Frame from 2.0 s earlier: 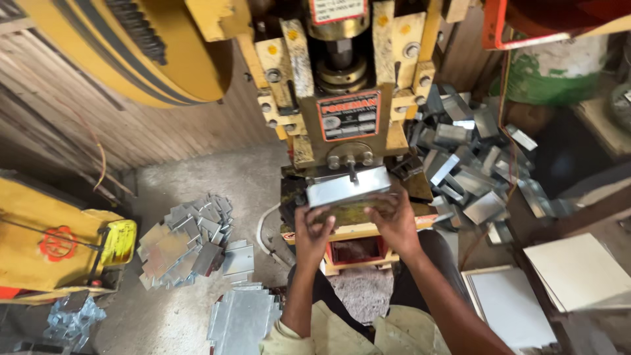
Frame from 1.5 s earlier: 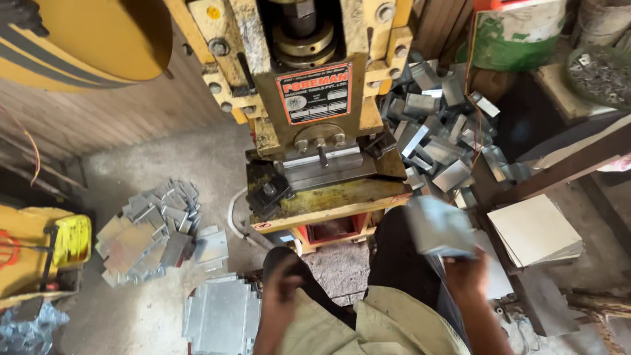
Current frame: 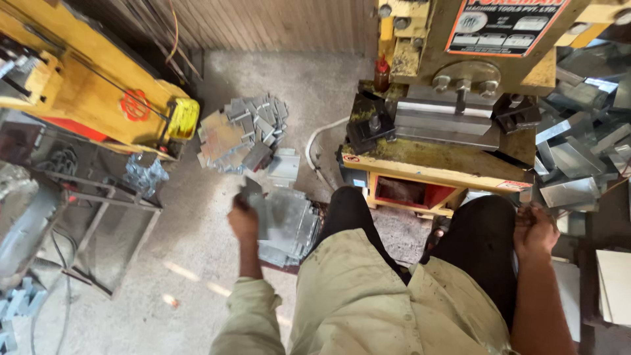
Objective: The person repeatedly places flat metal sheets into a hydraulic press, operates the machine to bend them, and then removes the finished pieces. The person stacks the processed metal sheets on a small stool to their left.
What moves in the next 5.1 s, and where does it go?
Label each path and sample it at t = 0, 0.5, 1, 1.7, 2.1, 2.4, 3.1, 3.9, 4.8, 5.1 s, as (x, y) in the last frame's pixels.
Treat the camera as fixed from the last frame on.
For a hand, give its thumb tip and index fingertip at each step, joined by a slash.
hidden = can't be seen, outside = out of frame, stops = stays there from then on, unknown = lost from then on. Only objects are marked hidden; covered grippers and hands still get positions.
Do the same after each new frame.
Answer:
galvanized metal sheet: (255, 205) (356, 169) (433, 163) (451, 154) (454, 153) (453, 149) (451, 135) (456, 152) (462, 123) (459, 130)
left hand: (244, 201)/(242, 194) (318, 198)/(312, 178) (389, 205)/(390, 184) (450, 227)/(456, 194) (398, 165)/(405, 169) (400, 163)/(407, 158) (389, 155)/(411, 155) (410, 169)/(410, 165) (385, 149)/(410, 153) (406, 154)/(428, 156)
right hand: (536, 201)/(531, 196) (490, 215)/(482, 209) (483, 205)/(460, 190) (487, 188)/(476, 179) (499, 175)/(507, 155) (508, 169)/(508, 150) (509, 138)/(498, 136) (512, 192)/(497, 179) (547, 157)/(506, 150) (510, 141)/(500, 138)

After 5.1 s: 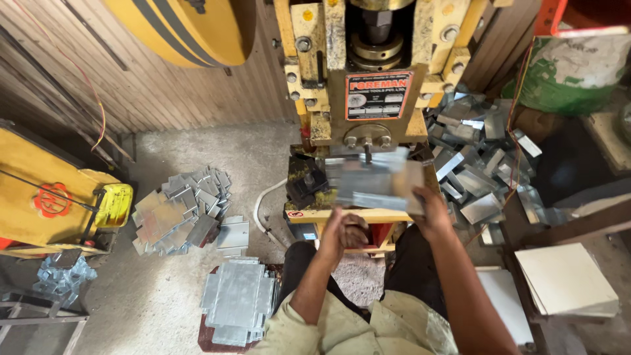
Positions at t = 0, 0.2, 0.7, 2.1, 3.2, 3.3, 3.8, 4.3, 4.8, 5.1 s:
galvanized metal sheet: (378, 183) (382, 189) (370, 190) (376, 200) (370, 175) (371, 175) (382, 221) hidden hidden hidden
left hand: (336, 209)/(357, 208) (353, 219)/(361, 213) (346, 218)/(336, 201) (315, 201)/(338, 197) (335, 193)/(321, 188) (339, 191)/(321, 172) (358, 279)/(350, 253) (280, 273)/(278, 262) (276, 306)/(263, 283) (257, 303)/(250, 290)
right hand: (418, 187)/(410, 186) (397, 224)/(397, 214) (386, 219)/(376, 224) (399, 202)/(418, 187) (381, 197)/(410, 178) (380, 196)/(409, 176) (425, 227)/(422, 222) (545, 147)/(521, 140) (398, 241)/(397, 261) (395, 251)/(386, 257)

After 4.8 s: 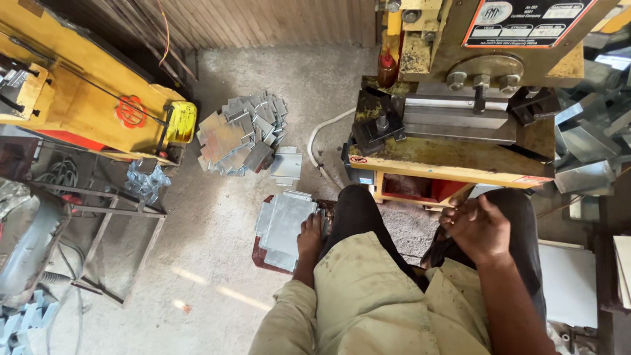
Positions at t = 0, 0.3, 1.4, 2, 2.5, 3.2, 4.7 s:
galvanized metal sheet: (286, 228) (285, 223) (490, 207) (477, 155) (471, 149) (483, 121) (466, 138)
left hand: (327, 234)/(317, 212) (310, 229)/(304, 216) (462, 269)/(485, 260) (414, 174)/(422, 174) (419, 174)/(424, 172) (401, 156)/(414, 150) (410, 162)/(416, 154)
right hand: (486, 198)/(478, 219) (476, 207)/(464, 212) (540, 233)/(494, 211) (522, 178)/(512, 176) (516, 178)/(526, 159) (570, 154)/(529, 147) (546, 172)/(518, 162)

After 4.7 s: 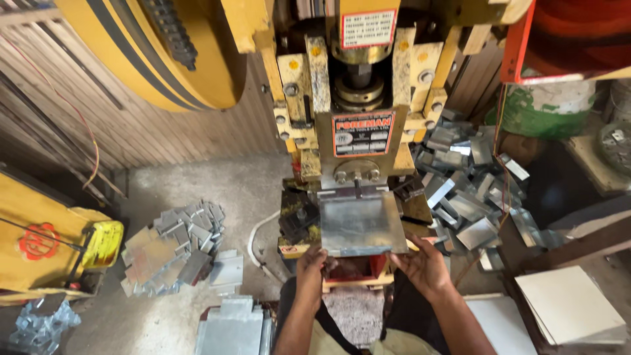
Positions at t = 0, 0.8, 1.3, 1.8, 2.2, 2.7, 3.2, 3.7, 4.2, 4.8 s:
galvanized metal sheet: (361, 223) (387, 213) (358, 219) (362, 204) (360, 220) (365, 221) (358, 212) (357, 202) (365, 245) hidden
left hand: (323, 251)/(328, 243) (350, 244)/(359, 238) (333, 249)/(331, 239) (355, 254)/(357, 253) (357, 238)/(362, 258) (330, 250)/(341, 240) (333, 236)/(324, 221) (334, 227)/(311, 211) (357, 298)/(342, 265) (271, 324)/(259, 307)
right hand: (418, 237)/(402, 233) (411, 230)/(411, 224) (376, 244)/(367, 251) (386, 246)/(375, 242) (405, 243)/(386, 244) (390, 240)/(408, 224) (377, 234)/(393, 211) (373, 223)/(403, 203) (410, 244)/(412, 242) (494, 191)/(477, 204)

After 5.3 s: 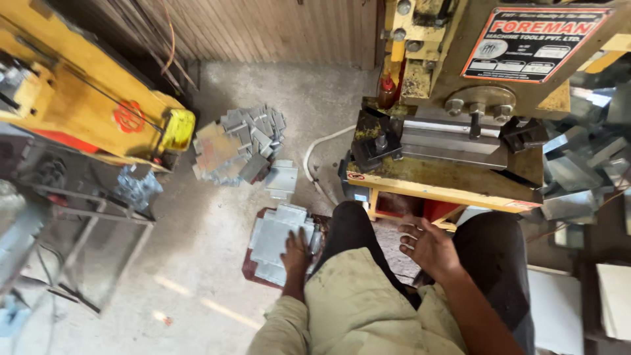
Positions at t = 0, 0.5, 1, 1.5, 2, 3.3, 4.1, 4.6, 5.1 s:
galvanized metal sheet: (280, 242) (272, 225) (265, 230) (262, 240) (257, 245) (485, 208) (533, 162) (548, 150) (514, 146)
left hand: (318, 253)/(301, 222) (286, 229)/(245, 206) (317, 249)/(293, 221) (308, 246)/(291, 224) (272, 244)/(269, 240) (424, 194)/(443, 197) (407, 183)/(404, 175) (407, 163)/(417, 169) (395, 164)/(413, 164)
right hand: (426, 217)/(407, 218) (400, 217)/(393, 217) (400, 214)/(392, 215) (399, 219)/(393, 219) (402, 224)/(395, 225) (471, 249)/(474, 226) (504, 199)/(495, 186) (515, 180)/(507, 168) (538, 165)/(506, 162)

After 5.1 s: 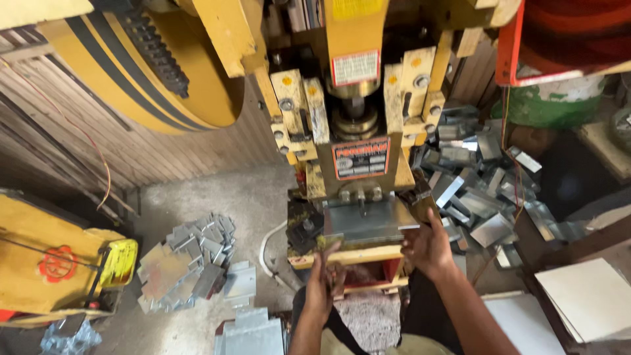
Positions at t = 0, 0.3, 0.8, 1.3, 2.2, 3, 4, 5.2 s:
galvanized metal sheet: (365, 220) (383, 223) (378, 238) (365, 226) (369, 225) (361, 219) (369, 228) (362, 212)
left hand: (314, 251)/(333, 243) (334, 259)/(358, 250) (351, 259)/(350, 245) (336, 258)/(337, 253) (313, 249)/(349, 252) (338, 247)/(337, 239) (369, 244)/(371, 258) (341, 237)/(325, 225)
right hand: (425, 215)/(405, 219) (414, 240)/(400, 237) (426, 243)/(426, 229) (416, 238)/(407, 225) (416, 217)/(402, 219) (373, 246)/(366, 246) (420, 232)/(397, 236) (378, 233)/(401, 207)

